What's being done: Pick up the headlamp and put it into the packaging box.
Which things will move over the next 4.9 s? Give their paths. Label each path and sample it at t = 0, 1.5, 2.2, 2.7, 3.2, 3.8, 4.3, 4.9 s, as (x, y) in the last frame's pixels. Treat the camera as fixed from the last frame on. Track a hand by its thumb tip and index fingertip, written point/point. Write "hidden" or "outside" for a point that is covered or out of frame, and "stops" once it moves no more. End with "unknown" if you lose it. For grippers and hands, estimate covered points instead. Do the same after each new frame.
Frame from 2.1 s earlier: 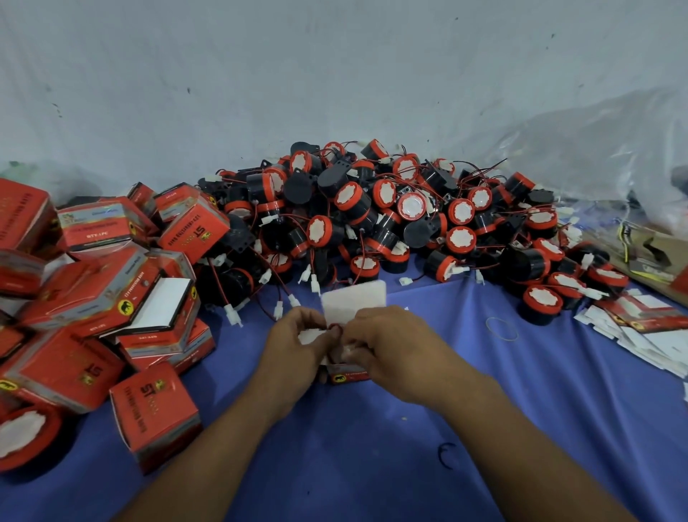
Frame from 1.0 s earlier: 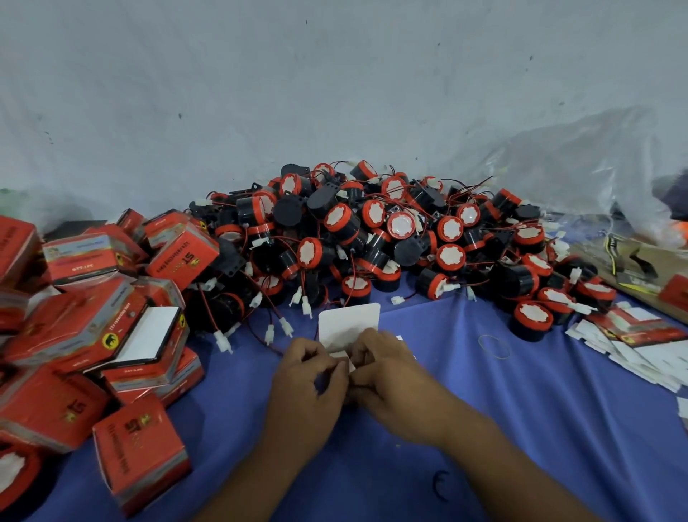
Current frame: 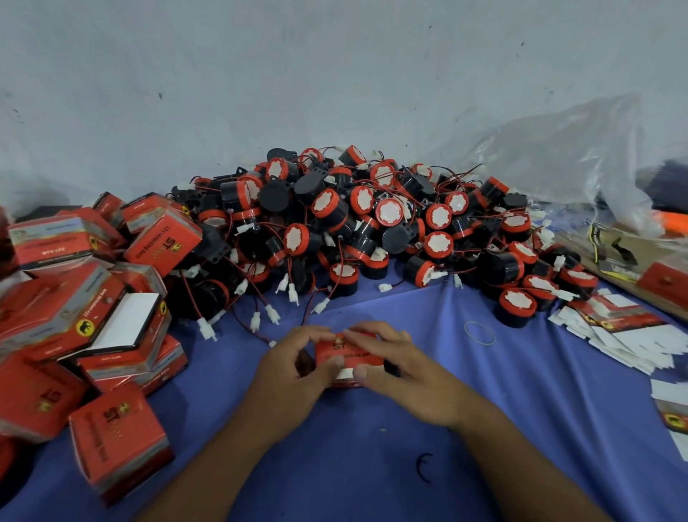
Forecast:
red packaging box: (348, 361) (353, 364) (345, 357) (337, 357) (341, 356) (337, 351) (363, 296) (125, 212)
left hand: (344, 353)/(337, 336) (342, 366)/(341, 330) (335, 358)/(340, 327) (330, 354)/(334, 321) (331, 358)/(336, 329) (343, 375)/(337, 321) (295, 328)/(284, 299) (303, 343)/(308, 344)
right hand: (349, 371)/(338, 337) (352, 348)/(346, 332) (348, 369)/(339, 323) (357, 348)/(344, 325) (356, 352)/(341, 331) (354, 364)/(343, 334) (371, 290)/(373, 317) (339, 232)/(333, 235)

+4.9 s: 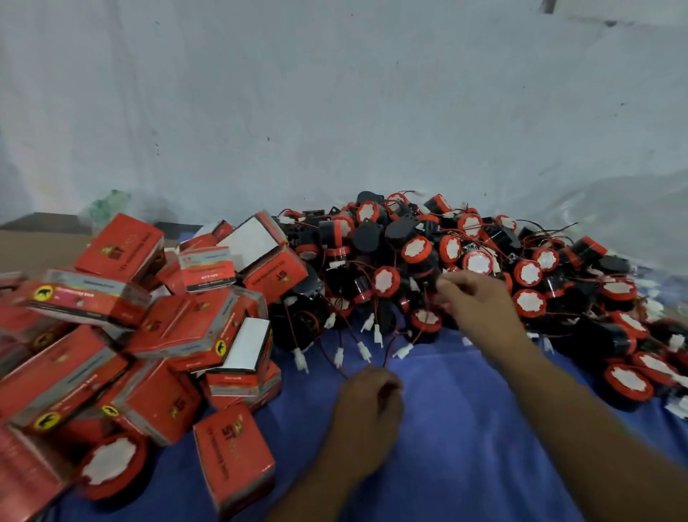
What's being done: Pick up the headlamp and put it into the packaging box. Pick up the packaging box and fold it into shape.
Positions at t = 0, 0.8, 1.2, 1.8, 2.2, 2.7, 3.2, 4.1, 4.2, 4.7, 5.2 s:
red and black headlamp: (627, 385) (622, 390) (497, 425) (446, 444) (432, 432) hidden hidden (470, 424) stops
red packaging box: outside outside outside outside (652, 502) (525, 409) (544, 414) (563, 450) (567, 447) (577, 481) (547, 464)
left hand: (393, 389)/(399, 392) (400, 394)/(409, 400) (461, 450)/(457, 383) (461, 461)/(466, 407) (442, 442)/(440, 397) (480, 444)/(449, 343) (491, 429)/(454, 329) (543, 476)/(504, 350) (551, 484)/(502, 352) (479, 460)/(489, 371) (468, 438)/(489, 400)
right hand: (439, 283)/(431, 284) (601, 382)/(624, 380) (471, 417)/(474, 384) outside outside/(560, 520) (528, 379)/(461, 360) (465, 466)/(466, 367) (470, 479)/(457, 392) (464, 463)/(458, 414) (521, 440)/(452, 386) (503, 413)/(490, 366)

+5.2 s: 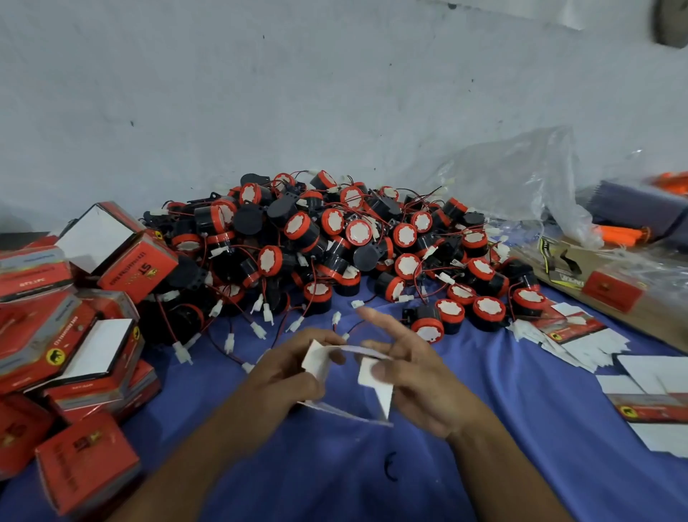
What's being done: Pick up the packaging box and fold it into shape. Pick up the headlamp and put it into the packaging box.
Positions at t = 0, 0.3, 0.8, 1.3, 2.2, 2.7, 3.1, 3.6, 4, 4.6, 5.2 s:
red and black headlamp: (275, 363) (275, 363) (275, 363) (275, 363) (275, 363) (275, 363) (275, 363) (275, 363) (275, 363) (275, 363) (360, 310)
red packaging box: (347, 382) (348, 380) (353, 370) (338, 357) (343, 360) (342, 350) (343, 349) (338, 351) (341, 332) (294, 315) (330, 368)
left hand: (323, 383)/(346, 347) (340, 359)/(339, 355) (322, 335)/(339, 321) (314, 329)/(314, 305) (358, 386)/(336, 330) (357, 391)/(338, 333) (349, 396)/(337, 302) (331, 390)/(314, 336) (328, 353)/(321, 331) (280, 345)/(269, 318) (330, 405)/(314, 348)
right hand: (367, 356)/(350, 318) (359, 341)/(345, 335) (354, 341)/(337, 342) (345, 339)/(336, 324) (348, 341)/(342, 308) (350, 338)/(344, 303) (329, 380)/(342, 301) (337, 391)/(346, 334) (336, 370)/(356, 341) (285, 416)/(298, 386) (344, 339)/(356, 303)

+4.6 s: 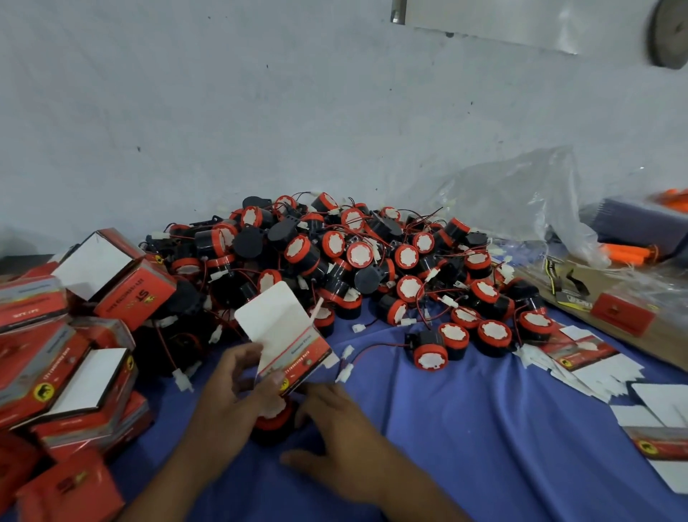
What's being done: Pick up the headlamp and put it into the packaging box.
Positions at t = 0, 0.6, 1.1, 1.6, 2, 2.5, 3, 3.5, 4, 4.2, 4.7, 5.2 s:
red and black headlamp: (273, 418) (354, 352) (313, 400) (319, 399) (315, 409) (324, 411) (329, 415) (320, 411) (318, 415) (320, 416) (315, 419) (329, 404)
red packaging box: (288, 350) (328, 405) (319, 416) (321, 421) (320, 418) (336, 418) (339, 416) (337, 417) (328, 422) (333, 420) (327, 421) (337, 405)
left hand: (277, 376)/(267, 346) (328, 442)/(311, 378) (323, 436)/(313, 374) (322, 436)/(303, 384) (324, 431)/(327, 384) (321, 434)/(335, 386) (345, 425)/(340, 401) (338, 424)/(338, 395) (343, 423)/(348, 388) (342, 423)/(339, 396) (342, 426)/(340, 397) (330, 414)/(299, 376)
right hand: (281, 452)/(296, 418) (342, 371)/(355, 332) (321, 401)/(323, 396) (316, 400)/(307, 363) (321, 405)/(310, 395) (384, 383)/(372, 365) (363, 364)/(370, 384) (388, 355)/(395, 349) (351, 393)/(344, 402) (365, 378)/(366, 388) (349, 389)/(344, 403) (353, 386)/(369, 372)

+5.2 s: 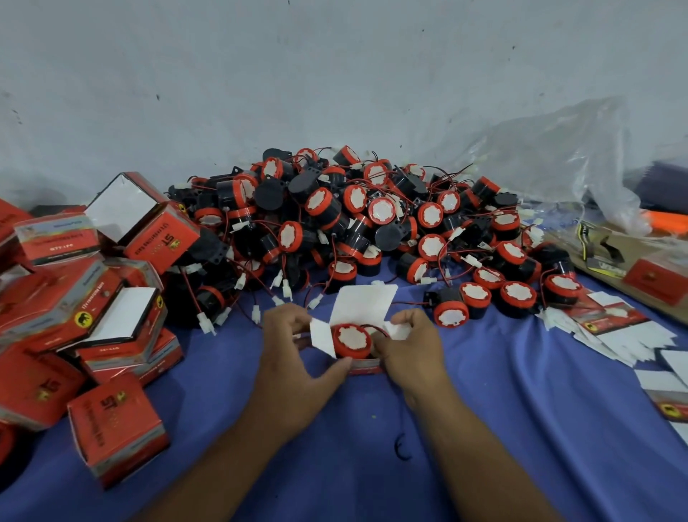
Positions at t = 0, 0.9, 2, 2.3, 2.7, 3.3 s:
red packaging box: (356, 352) (341, 335) (343, 343) (343, 350) stops
left hand: (349, 359)/(320, 321) (348, 353)/(355, 326) (338, 363)/(338, 347) (330, 349)/(336, 321) (319, 350)/(331, 327) (323, 362)/(331, 327)
right hand: (371, 336)/(388, 324) (358, 333)/(357, 351) (353, 354)/(343, 323) (347, 348)/(342, 324) (350, 352)/(336, 329) (347, 362)/(337, 330)

